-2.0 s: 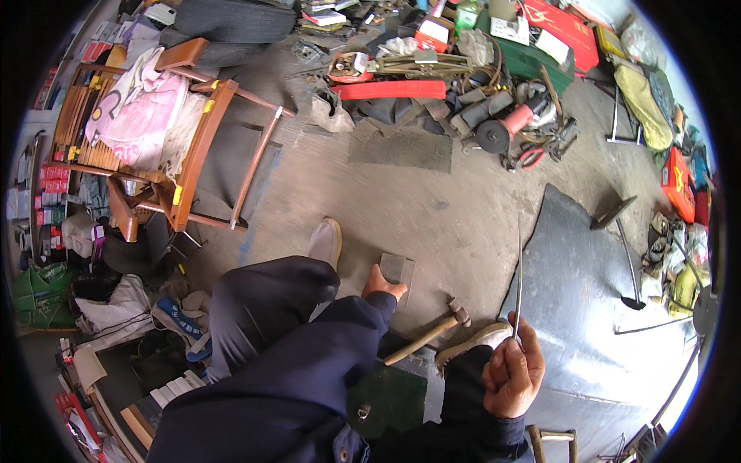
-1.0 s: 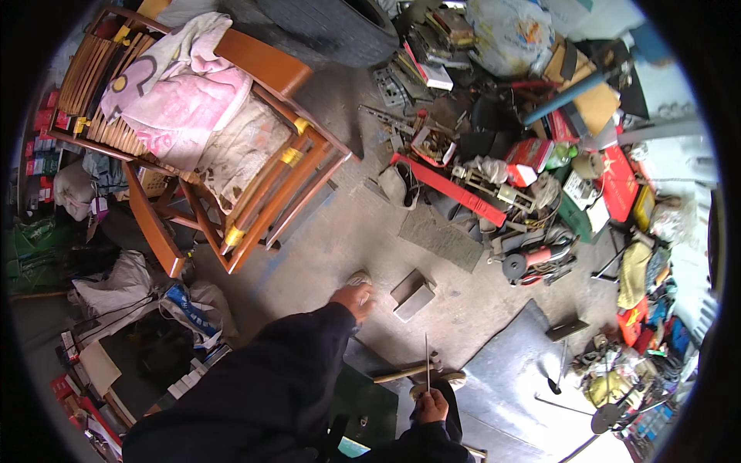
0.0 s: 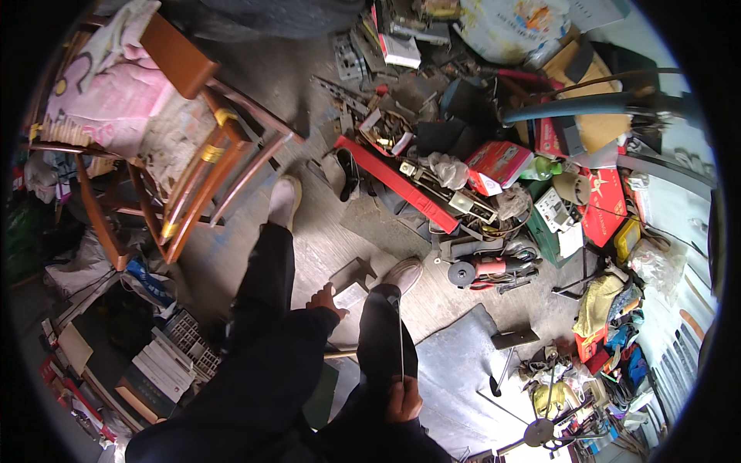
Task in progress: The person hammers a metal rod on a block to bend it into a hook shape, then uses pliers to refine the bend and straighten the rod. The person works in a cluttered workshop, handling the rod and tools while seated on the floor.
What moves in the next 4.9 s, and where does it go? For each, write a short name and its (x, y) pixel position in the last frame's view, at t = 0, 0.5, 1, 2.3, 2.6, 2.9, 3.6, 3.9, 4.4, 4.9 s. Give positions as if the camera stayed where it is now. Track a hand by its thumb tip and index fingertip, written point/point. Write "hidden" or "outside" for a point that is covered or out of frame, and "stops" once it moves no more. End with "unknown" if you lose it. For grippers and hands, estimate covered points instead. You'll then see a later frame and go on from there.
thin metal rod: (402, 343) (415, 347) (410, 333) (565, 183) (600, 230) (595, 236) (574, 243) (565, 242) (563, 228) (559, 245)
gray steel anvil block: (351, 282) (351, 282) (341, 281) (422, 88) (429, 82) (429, 78) (429, 75) (426, 72) (431, 70) (437, 79)
left hand: (348, 313)/(330, 285) (353, 313)/(345, 287) (348, 305)/(338, 281) (432, 98)/(420, 74) (435, 96)/(423, 68) (434, 93)/(422, 70) (436, 92)/(421, 65) (435, 87)/(418, 62) (439, 83)/(426, 53) (438, 92)/(436, 62)
right hand: (400, 382)/(396, 379) (404, 384)/(399, 383) (400, 374)/(394, 374) (513, 229)/(496, 214) (528, 259)/(522, 235) (521, 260)/(511, 236) (511, 256)/(498, 233) (509, 251)/(497, 231) (506, 246)/(497, 221) (500, 263)/(492, 236)

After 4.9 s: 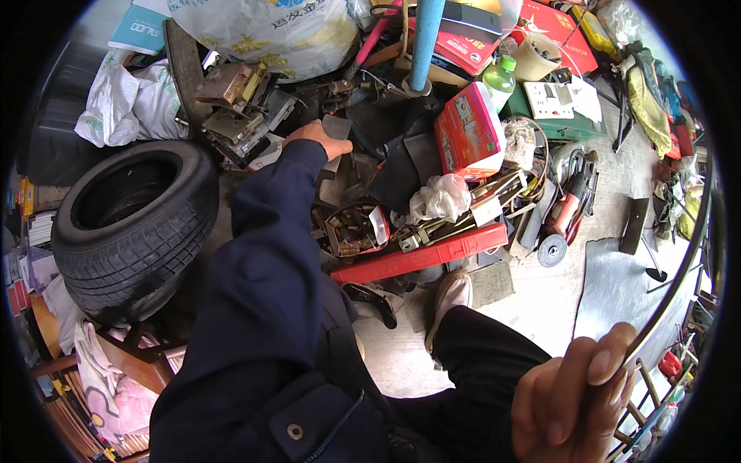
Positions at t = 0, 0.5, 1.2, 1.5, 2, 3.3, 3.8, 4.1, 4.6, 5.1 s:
thin metal rod: (698, 231) (700, 254) (679, 274) (673, 297) (671, 280) hidden hidden hidden (685, 137) (666, 108)
gray steel anvil block: (335, 135) (337, 140) (327, 137) (324, 134) (323, 133) (329, 141) (329, 140) (324, 145) (322, 154) (324, 143)
left hand: (347, 147)/(314, 126) (351, 153)/(316, 129) (341, 145)/(306, 128) (339, 142)/(301, 125) (338, 142)/(300, 122) (343, 152)/(309, 124) (343, 148)/(309, 120) (337, 165)/(308, 138) (307, 172)/(313, 179) (311, 164)/(318, 167)
right hand: (624, 384)/(585, 356) (625, 389)/(592, 368) (614, 386)/(581, 360) (628, 384)/(597, 355) (626, 375)/(601, 334) (600, 422)/(577, 379) (610, 407)/(587, 365) (604, 389)/(571, 362) (624, 329)/(595, 301) (614, 323)/(580, 284)

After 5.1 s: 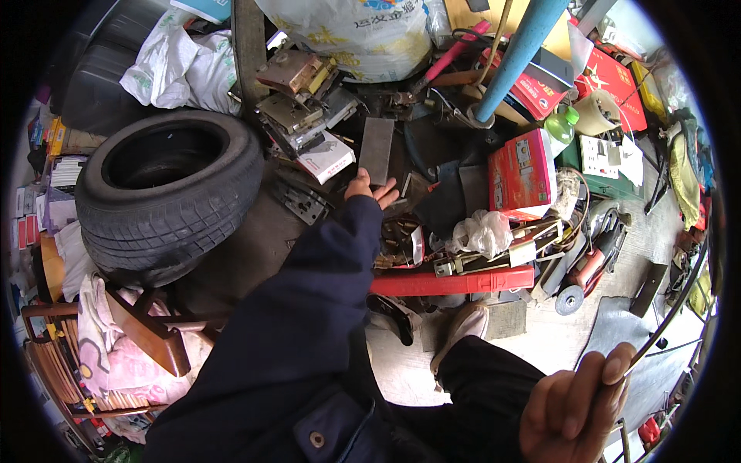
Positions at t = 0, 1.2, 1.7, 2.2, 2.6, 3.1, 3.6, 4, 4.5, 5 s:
thin metal rod: (705, 243) (668, 156) (680, 229) (707, 239) hidden hidden (702, 242) hidden hidden (695, 237)
gray steel anvil block: (376, 150) (396, 146) (384, 146) (381, 148) (380, 147) (379, 156) (376, 158) (373, 158) hidden hidden
left hand: (361, 168)/(366, 173) (380, 158)/(382, 165) (374, 153)/(373, 163) (383, 174)/(382, 183) (391, 172)/(362, 164) (398, 180)/(362, 178) (397, 181)/(356, 175) (389, 183)/(364, 171) (400, 160)/(402, 146) (393, 150)/(386, 143)
right hand: (620, 392)/(606, 360) (597, 351)/(574, 328) (609, 370)/(594, 357) (609, 398)/(594, 383) (605, 412)/(593, 397) (601, 430)/(590, 408) (608, 397)/(590, 376) (631, 408)/(614, 385) (640, 393)/(626, 373) (632, 363)/(625, 348)

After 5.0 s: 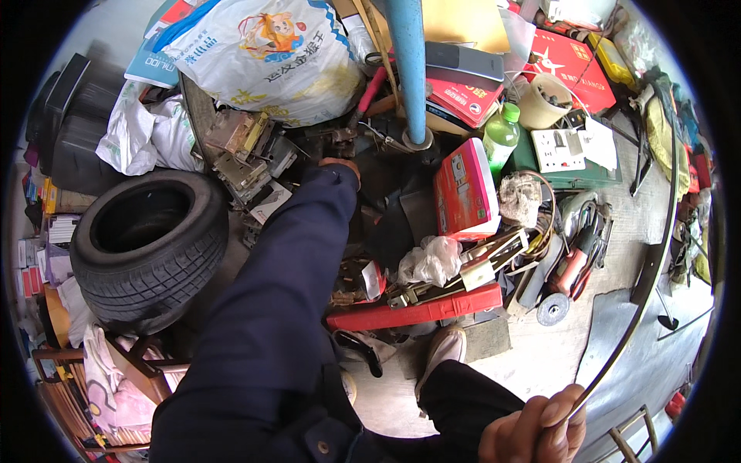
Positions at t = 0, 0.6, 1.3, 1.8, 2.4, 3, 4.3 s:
thin metal rod: (668, 237) (643, 237) (642, 246) (643, 249) (640, 244) (635, 238) (612, 214)
right hand: (558, 426)/(545, 408) (559, 410)/(540, 395) (550, 420)/(532, 404) (551, 424)/(532, 406) (555, 412)/(537, 396) (557, 404)/(536, 391) (558, 378)/(541, 363)

